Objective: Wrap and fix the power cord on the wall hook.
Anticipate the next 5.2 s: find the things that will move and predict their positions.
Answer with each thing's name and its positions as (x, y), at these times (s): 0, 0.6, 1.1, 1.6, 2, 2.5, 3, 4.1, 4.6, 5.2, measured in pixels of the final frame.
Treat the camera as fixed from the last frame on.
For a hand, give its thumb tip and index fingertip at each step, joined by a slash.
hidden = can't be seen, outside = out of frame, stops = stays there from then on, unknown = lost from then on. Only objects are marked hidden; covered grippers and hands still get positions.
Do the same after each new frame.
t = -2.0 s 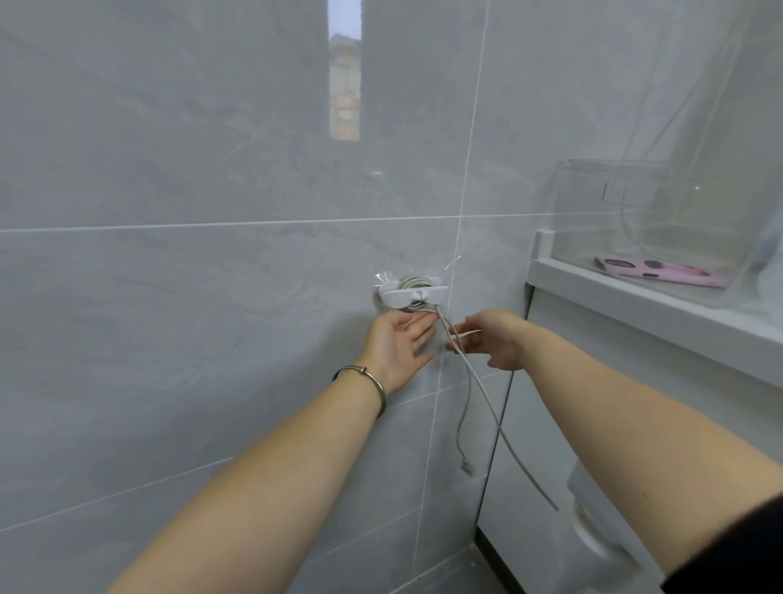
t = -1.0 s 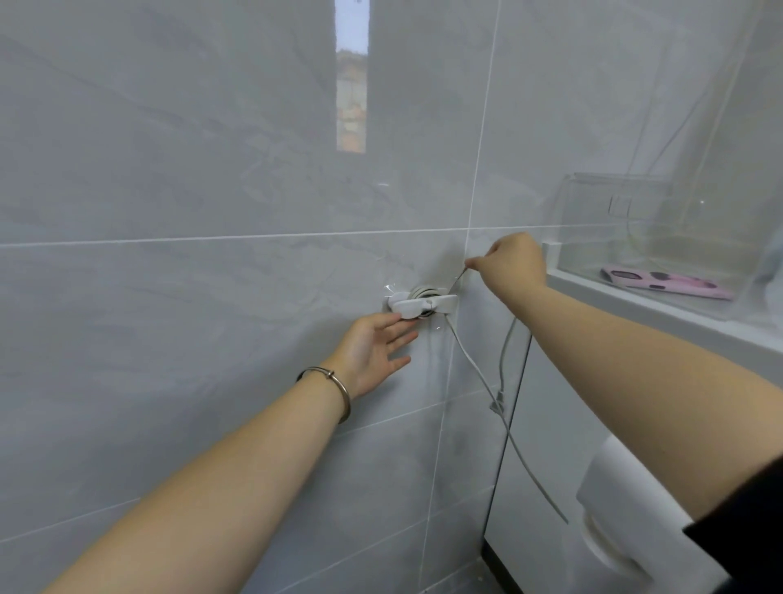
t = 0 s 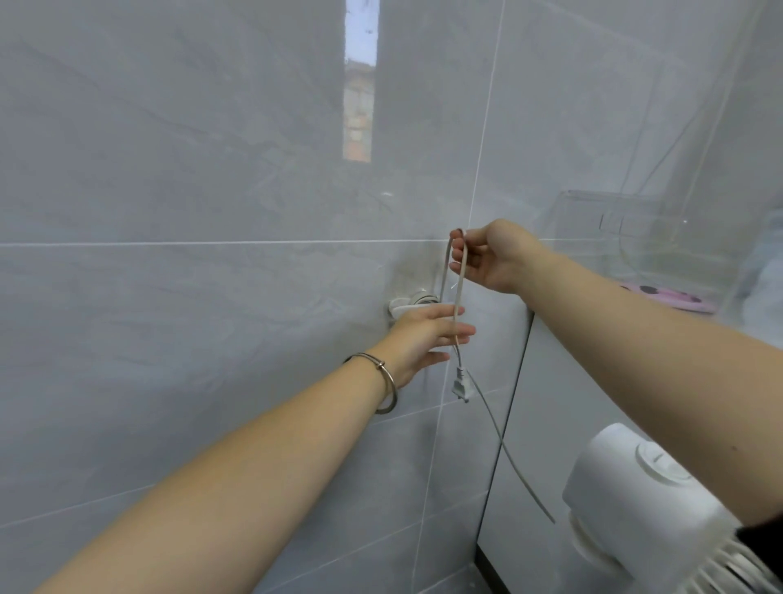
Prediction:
white power cord with plug: (450, 284) (424, 286) (417, 290) (409, 296) (405, 306) (400, 326) (402, 331) (447, 331) (443, 321) (448, 311)
left hand: (464, 327)/(469, 311) (335, 303)/(345, 315) (375, 299)/(367, 284) (344, 286)/(343, 291) (343, 333)/(350, 332) (378, 359)/(379, 360) (401, 364)/(408, 371) (436, 336)/(449, 331) (428, 340)/(437, 345) (409, 323)/(419, 312)
right hand: (464, 242)/(453, 237) (462, 293)/(446, 277) (441, 323)/(424, 312) (435, 324)/(420, 316) (435, 329)/(422, 293) (444, 316)/(421, 300) (441, 321)/(425, 307) (479, 346)/(480, 362) (479, 295)/(488, 306) (464, 275)/(477, 287)

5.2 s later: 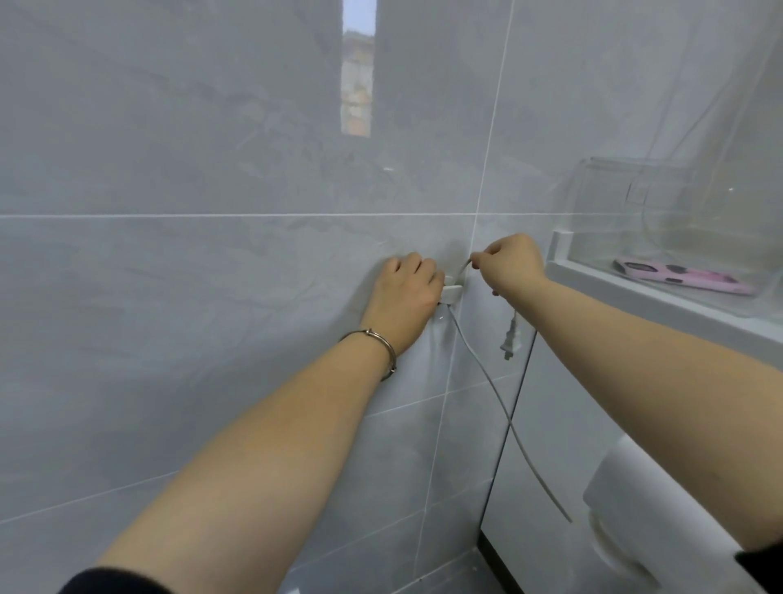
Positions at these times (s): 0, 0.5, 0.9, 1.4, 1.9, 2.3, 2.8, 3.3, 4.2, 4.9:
white power cord with plug: (455, 294) (457, 293) (460, 288) (466, 285) (452, 278) (430, 275) (414, 287) (413, 294) (433, 310) (447, 311)
left hand: (413, 307)/(423, 295) (412, 310)/(422, 289) (435, 321)/(445, 327) (512, 350)/(515, 352) (432, 274)/(436, 287) (383, 250)/(388, 260) (343, 299)/(346, 300) (371, 336)/(375, 334) (415, 350)/(425, 343) (401, 296)/(415, 283)
right hand: (473, 253)/(487, 267) (488, 264)/(493, 273) (490, 272)/(497, 284) (491, 273)/(492, 286) (495, 274)/(480, 271) (447, 307)/(433, 273) (451, 322)/(431, 270) (451, 321)/(421, 274) (455, 371)/(444, 362) (486, 311)/(501, 314)

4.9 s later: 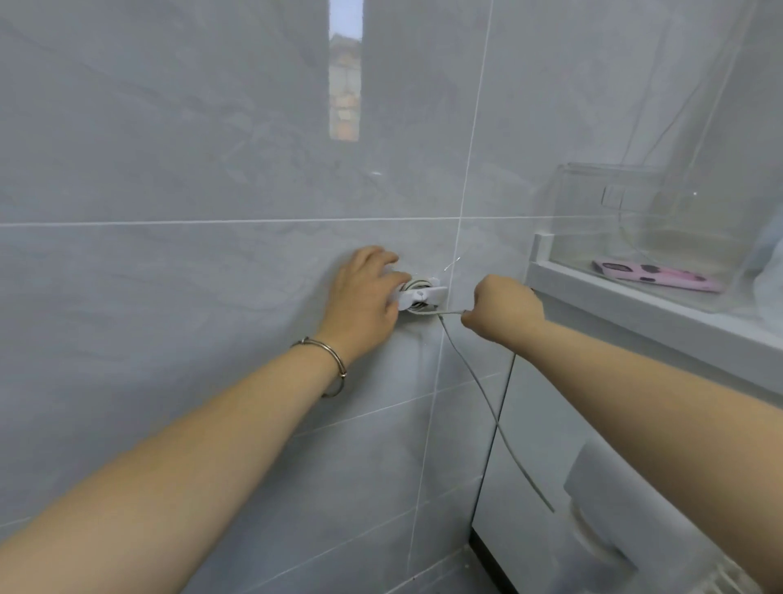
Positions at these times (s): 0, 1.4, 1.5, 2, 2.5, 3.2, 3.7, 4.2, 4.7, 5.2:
white power cord with plug: (433, 312) (429, 307) (431, 309) (432, 313) (434, 309) (443, 323) (433, 287) stops
left hand: (388, 298)/(402, 286) (381, 320)/(401, 293) (382, 320)/(402, 292) (383, 342)/(402, 326) (385, 317)/(372, 330) (435, 308)/(425, 326) (369, 312)/(403, 287) (364, 329)/(400, 297) (356, 331)/(389, 298) (356, 336)/(394, 298)
right hand: (470, 311)/(485, 314) (459, 281)/(461, 286) (464, 293)/(466, 301) (440, 343)/(458, 352) (451, 326)/(443, 342) (450, 325)/(452, 331) (443, 236)/(441, 238) (435, 231)/(433, 236) (458, 271)/(458, 279) (457, 270)/(456, 276)

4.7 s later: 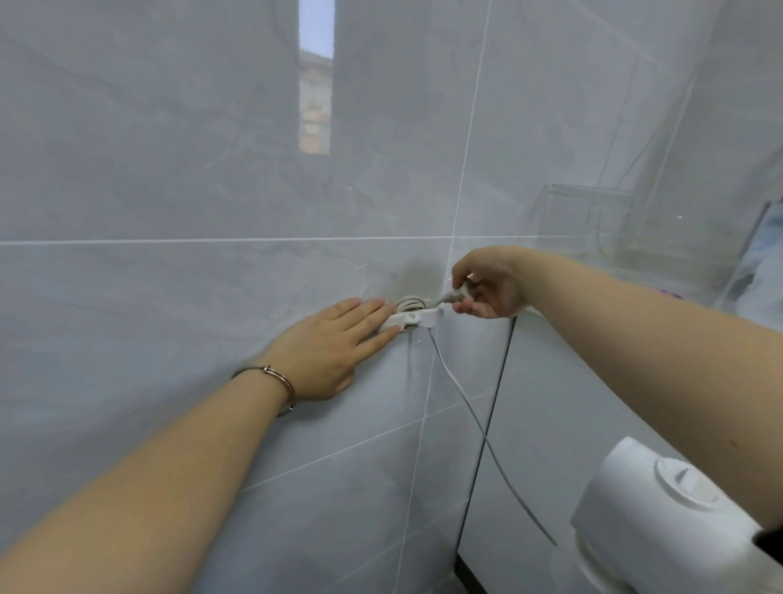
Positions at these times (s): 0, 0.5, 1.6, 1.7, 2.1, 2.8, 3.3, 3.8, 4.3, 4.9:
white power cord with plug: (427, 314) (426, 310) (415, 313) (414, 313) (413, 314) (421, 318) (411, 320) (411, 323) (411, 325) (414, 330)
right hand: (453, 292)/(454, 301) (450, 291)/(450, 298) (417, 347)/(404, 349) (416, 347)/(402, 348) (416, 336)/(405, 353) (464, 310)/(457, 308) (425, 376)/(404, 362) (389, 373)/(385, 382) (419, 392)/(401, 395) (439, 382)/(433, 390)

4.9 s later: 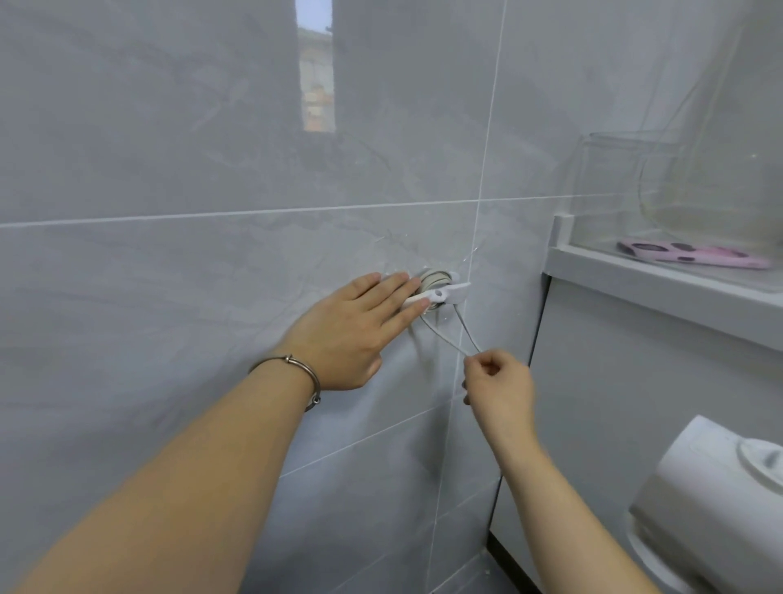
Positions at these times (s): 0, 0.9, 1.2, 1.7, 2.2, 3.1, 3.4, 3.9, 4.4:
white power cord with plug: (440, 306) (444, 312) (441, 311) (441, 309) (441, 302) (451, 288) (450, 288) (446, 283) (447, 281)
left hand: (370, 337)/(408, 291) (370, 337)/(407, 306) (371, 342)/(407, 306) (366, 345)/(404, 305) (369, 343)/(416, 302) (429, 296)/(430, 299) (432, 303)/(430, 302) (433, 292)/(428, 296) (433, 288)/(431, 294)
right hand: (470, 362)/(464, 371) (495, 300)/(469, 300) (451, 320)/(449, 311) (438, 323)/(437, 334) (462, 300)/(456, 306) (448, 295)/(451, 292) (450, 293)/(456, 291) (446, 287)/(450, 283) (447, 285)/(450, 280)

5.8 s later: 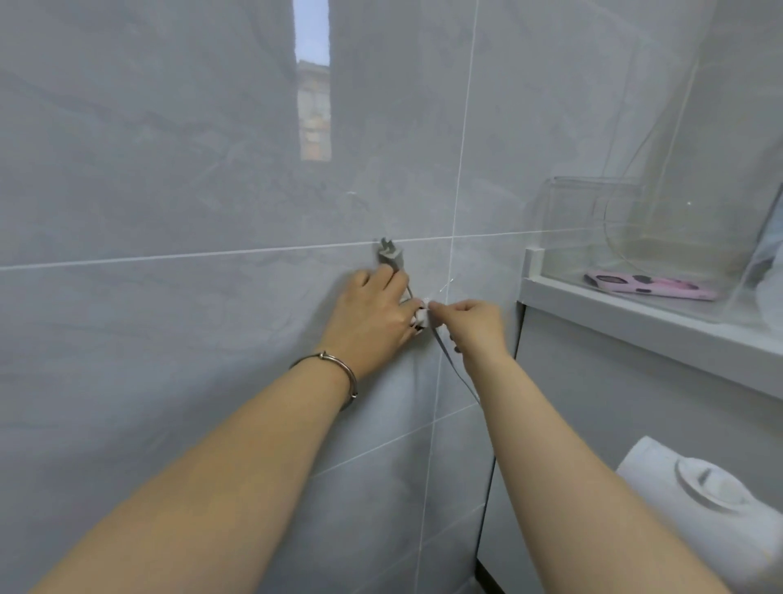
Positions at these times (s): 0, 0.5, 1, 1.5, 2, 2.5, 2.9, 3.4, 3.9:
white power cord with plug: (422, 314) (419, 319) (419, 319) (420, 318) (422, 317) (418, 314) (414, 315) (404, 311) (403, 315)
left hand: (410, 315)/(405, 308) (403, 321)/(398, 307) (393, 335)/(398, 311) (399, 328)/(394, 319) (398, 334)/(398, 315) (398, 333)/(407, 304) (380, 334)/(387, 320) (395, 312)/(379, 264) (340, 359)/(335, 352)
right hand: (428, 304)/(437, 320) (414, 314)/(425, 337) (420, 324)/(421, 337) (421, 320)/(426, 333) (418, 315)/(431, 331) (425, 314)/(446, 313) (425, 309)/(438, 315) (406, 297)/(407, 300) (433, 302)/(415, 307)

